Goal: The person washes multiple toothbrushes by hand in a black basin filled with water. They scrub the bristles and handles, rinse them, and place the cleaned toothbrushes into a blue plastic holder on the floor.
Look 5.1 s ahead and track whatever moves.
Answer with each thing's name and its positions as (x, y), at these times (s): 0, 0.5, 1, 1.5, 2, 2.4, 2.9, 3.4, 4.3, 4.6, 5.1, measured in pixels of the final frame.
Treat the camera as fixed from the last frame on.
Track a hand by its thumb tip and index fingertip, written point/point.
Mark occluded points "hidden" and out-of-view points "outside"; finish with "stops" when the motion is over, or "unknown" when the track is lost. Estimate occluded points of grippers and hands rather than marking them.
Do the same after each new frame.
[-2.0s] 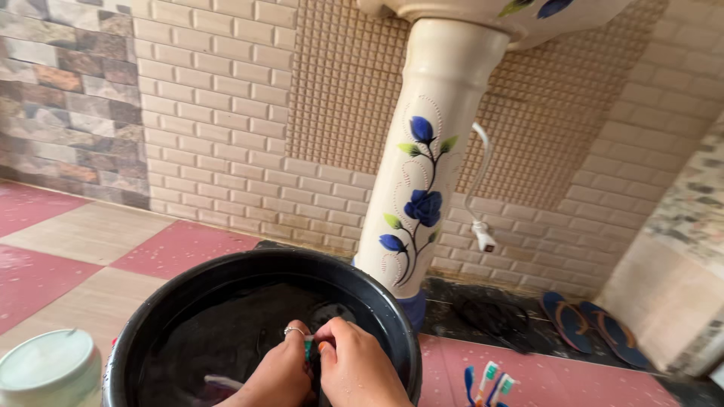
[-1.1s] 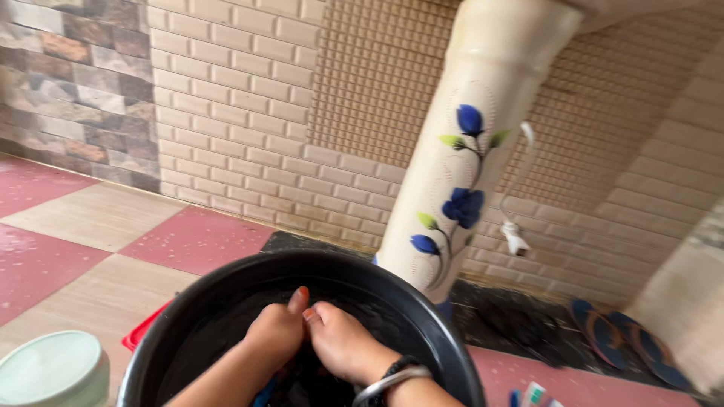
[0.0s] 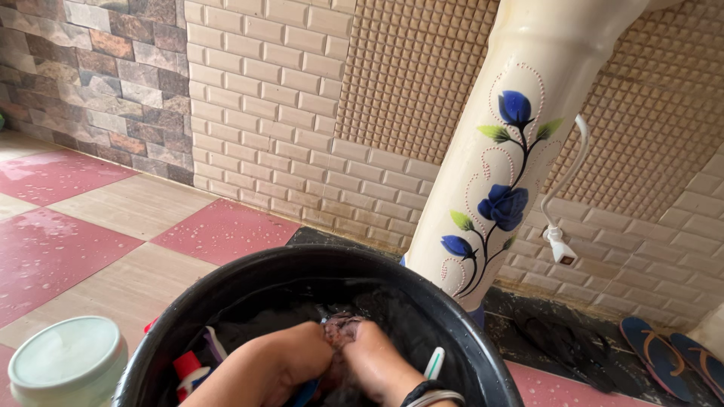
blue toothbrush with green bristles: (308, 387) (319, 374) (339, 378) hidden hidden hidden (344, 383) (304, 358) hidden hidden (309, 332)
left hand: (330, 374)/(340, 375) (332, 341)/(331, 337) (342, 337)/(345, 353) (321, 304)/(308, 334) (318, 325)/(314, 348) (320, 338)/(310, 335) (328, 304)/(329, 347) (314, 360)/(325, 368) (305, 345)/(306, 346) (329, 298)/(317, 330) (315, 345)/(306, 344)
right hand: (325, 326)/(317, 338) (329, 318)/(320, 320) (354, 302)/(342, 335) (311, 346)/(299, 345) (316, 321)/(316, 351) (311, 374)/(320, 369) (341, 315)/(325, 307) (352, 299)/(338, 313) (329, 333)/(316, 326) (325, 336)/(319, 332) (318, 311)/(311, 318)

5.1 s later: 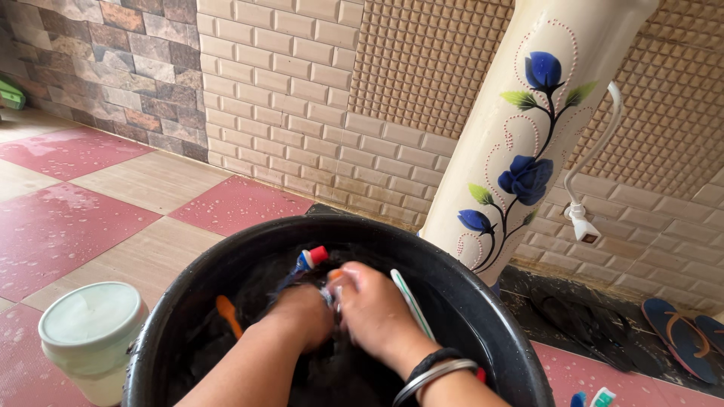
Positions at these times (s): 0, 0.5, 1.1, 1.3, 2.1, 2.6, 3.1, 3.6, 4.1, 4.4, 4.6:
blue toothbrush with green bristles: (326, 300) hidden hidden hidden hidden hidden hidden hidden (285, 372) (280, 386) (294, 369)
left hand: (333, 313)/(323, 313) (344, 311)/(319, 322) (330, 266)/(319, 291) (333, 278)/(333, 320) (338, 258)/(331, 314) (327, 260)/(328, 297) (329, 291)/(326, 297) (319, 295)/(318, 284) (336, 241)/(343, 305) (346, 252)/(349, 317) (339, 259)/(324, 292)
right hand: (335, 277)/(329, 285) (346, 299)/(334, 302) (330, 317)/(332, 309) (338, 307)/(341, 305) (342, 297)/(346, 296) (344, 310)/(335, 302) (354, 297)/(346, 296) (364, 306)/(368, 290) (352, 267)/(358, 287) (371, 264)/(358, 301) (344, 305)/(351, 304)

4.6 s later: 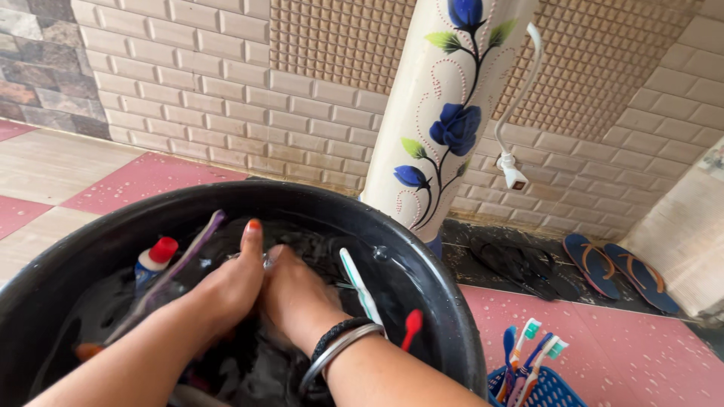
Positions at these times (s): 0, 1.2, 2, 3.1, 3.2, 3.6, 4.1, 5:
blue toothbrush with green bristles: (206, 349) (273, 271) (278, 249) (263, 266) stops
left hand: (254, 225)/(249, 264) (271, 282)/(267, 281) (263, 276)/(272, 271) (252, 287)/(254, 286) (261, 281)/(261, 279) (268, 276)/(264, 269) (262, 255)/(252, 269) (269, 274)/(255, 290)
right hand: (261, 274)/(273, 272) (288, 242)/(271, 264) (270, 245)/(290, 251) (275, 241)/(279, 260) (269, 240)/(284, 265) (274, 256)/(280, 264) (284, 263)/(271, 237) (271, 242)/(282, 268)

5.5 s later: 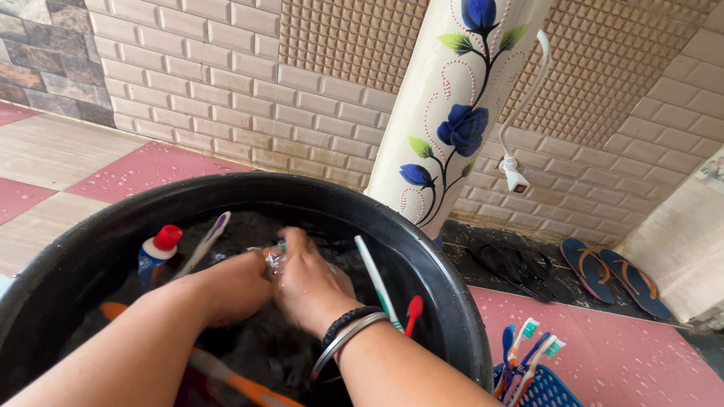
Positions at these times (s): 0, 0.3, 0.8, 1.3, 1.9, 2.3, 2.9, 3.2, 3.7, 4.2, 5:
blue toothbrush with green bristles: (276, 253) (287, 252) (275, 247) (271, 242) (385, 183) (676, 215) (605, 360) (585, 398) (572, 399) (558, 389) (535, 371)
white and green toothbrush: (380, 285) (380, 285) (380, 285) (380, 285) (380, 285) (380, 285) (380, 285) (380, 285) (380, 285) (380, 285) (339, 322)
left hand: (281, 291)/(290, 276) (282, 278)/(267, 254) (269, 257)/(261, 295) (269, 263)/(263, 247) (384, 194)/(390, 179) (695, 239)/(680, 196) (611, 362)/(589, 379) (608, 371)/outside (589, 384)/outside (652, 382)/(566, 349) (308, 213)/(309, 256)
right hand: (273, 251)/(287, 237) (307, 247)/(307, 244) (287, 263)/(283, 245) (288, 255)/(280, 234) (408, 189)/(396, 157) outside/(697, 201) (616, 391)/(608, 367) (592, 403)/(592, 385) outside/(566, 395) (599, 398)/(604, 369) (334, 330)/(361, 289)

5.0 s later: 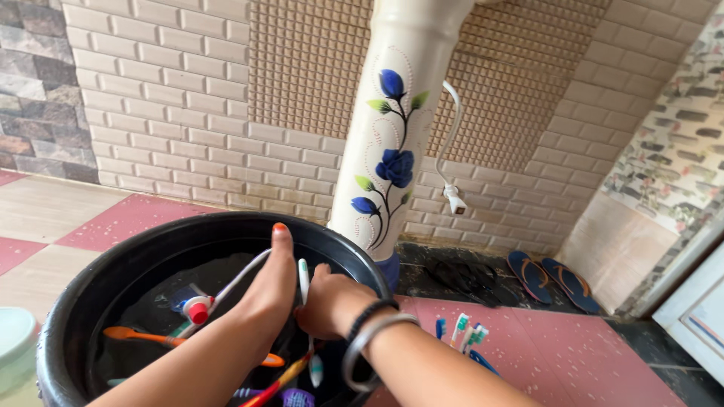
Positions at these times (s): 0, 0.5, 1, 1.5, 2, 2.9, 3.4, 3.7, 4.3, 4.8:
white and green toothbrush: (308, 317) (275, 281) (263, 292) (268, 266) (271, 287) (277, 324) (265, 279) (262, 284) (272, 282) (270, 288)
left hand: (279, 235)/(284, 271) (272, 270)/(272, 286) (233, 287)/(226, 290) (259, 254)/(250, 269) (264, 277)/(257, 299) (281, 304)/(290, 314) (261, 292)/(262, 306) (267, 288)/(257, 311) (271, 292)/(257, 296) (266, 301)/(255, 303)
right hand: (302, 317)/(322, 290) (265, 270)/(299, 261) (286, 297)/(294, 281) (264, 260)/(270, 264) (263, 297)/(269, 288) (294, 269)/(299, 273) (273, 271)/(271, 267) (271, 286)/(269, 271) (276, 282)/(278, 270) (277, 288)/(274, 279)

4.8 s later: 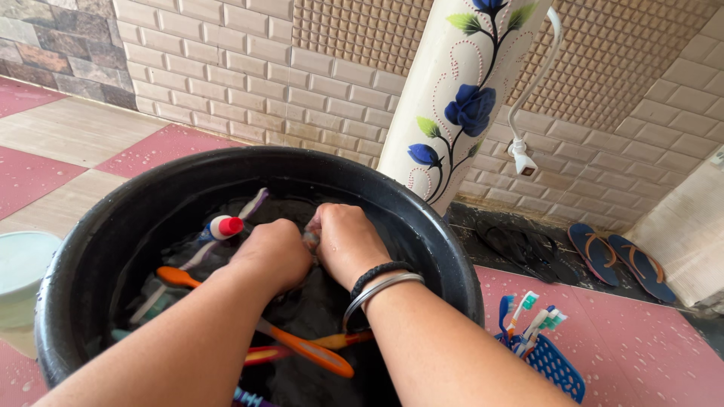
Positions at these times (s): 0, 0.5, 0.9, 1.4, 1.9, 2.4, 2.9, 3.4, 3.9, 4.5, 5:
white and green toothbrush: (309, 239) (297, 238) (300, 246) (309, 230) (313, 223) (313, 231) (308, 244) (183, 302) (181, 313) hidden hidden
left hand: (305, 253)/(292, 253) (298, 247)/(280, 248) (297, 281)/(288, 269) (306, 238)/(303, 243) (300, 233)/(290, 232) (320, 239)/(307, 220) (282, 284)/(287, 280) (294, 266)/(298, 263) (311, 267)/(305, 265) (282, 283)/(277, 275) (279, 293)/(286, 286)
right hand: (319, 240)/(315, 229) (308, 237)/(299, 228) (340, 250)/(342, 246) (317, 217)/(324, 220) (300, 220)/(326, 220) (322, 202)/(327, 227) (321, 229)/(323, 228) (320, 219)/(306, 221) (321, 238)/(315, 233) (326, 245)/(321, 238) (327, 241)/(338, 235)

